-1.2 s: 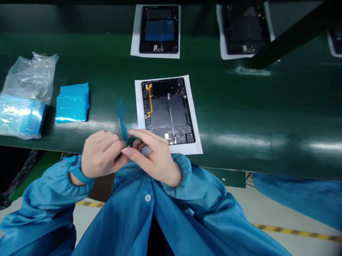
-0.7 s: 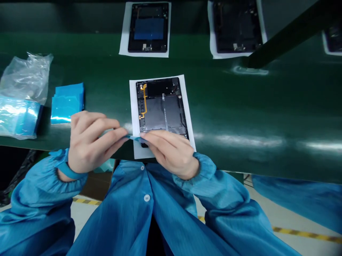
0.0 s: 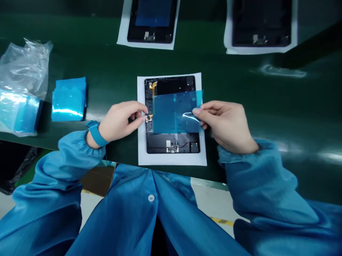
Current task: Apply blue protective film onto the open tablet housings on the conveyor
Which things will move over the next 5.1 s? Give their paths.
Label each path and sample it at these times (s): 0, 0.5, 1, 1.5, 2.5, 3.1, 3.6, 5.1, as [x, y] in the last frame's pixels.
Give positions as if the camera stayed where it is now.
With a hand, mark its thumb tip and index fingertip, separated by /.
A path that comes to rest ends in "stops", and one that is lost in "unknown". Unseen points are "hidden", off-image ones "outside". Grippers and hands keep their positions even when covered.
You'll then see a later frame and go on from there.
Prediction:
left hand: [145, 115]/[147, 112] [150, 122]/[149, 125] [150, 123]/[149, 126] [150, 123]/[150, 127] [150, 122]/[148, 126] [150, 122]/[148, 125] [150, 121]/[150, 122] [151, 108]/[150, 88]
right hand: [190, 110]/[195, 113] [190, 114]/[194, 113] [191, 116]/[194, 114] [190, 116]/[193, 114] [190, 116]/[193, 114] [188, 114]/[192, 114] [190, 109]/[195, 106] [164, 123]/[166, 105]

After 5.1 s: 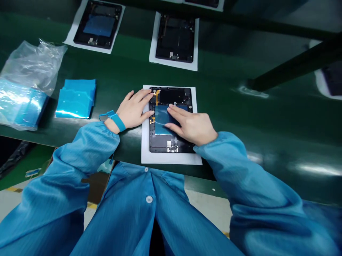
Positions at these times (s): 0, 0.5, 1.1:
left hand: [154, 111]/[154, 94] [154, 111]/[154, 94] [160, 102]/[162, 88]
right hand: [165, 126]/[167, 111] [171, 127]/[175, 111] [194, 141]/[191, 131]

